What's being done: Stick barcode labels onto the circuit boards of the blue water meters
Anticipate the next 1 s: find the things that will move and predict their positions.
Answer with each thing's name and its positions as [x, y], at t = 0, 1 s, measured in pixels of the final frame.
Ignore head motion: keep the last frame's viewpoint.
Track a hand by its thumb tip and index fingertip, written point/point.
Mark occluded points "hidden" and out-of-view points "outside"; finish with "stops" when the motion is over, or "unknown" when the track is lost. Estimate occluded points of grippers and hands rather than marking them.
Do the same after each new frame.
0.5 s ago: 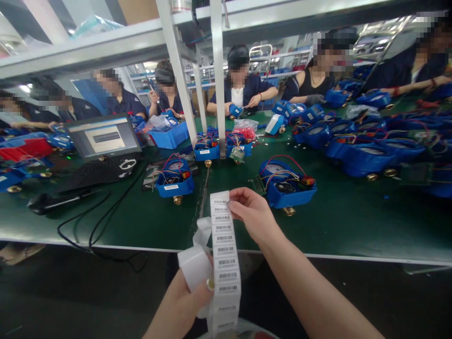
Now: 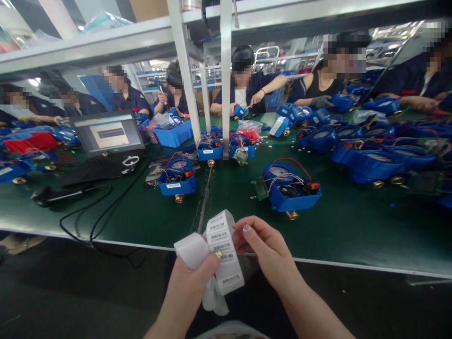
left hand: [220, 250]/[215, 243] [193, 223]/[186, 220]
right hand: [240, 224]/[234, 231] [241, 273]/[231, 260]

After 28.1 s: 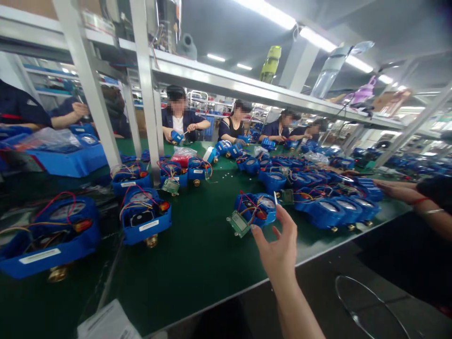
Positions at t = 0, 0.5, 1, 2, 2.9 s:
blue water meter with wires: [255, 210] [251, 207] [231, 213] [242, 203] [241, 203]
single white barcode label: [275, 198] [279, 189] [248, 181] [262, 219] [254, 214]
right hand: [257, 224]/[277, 207] [265, 202]/[276, 192] [249, 201]/[247, 184] [268, 217]/[267, 217] [258, 213]/[259, 212]

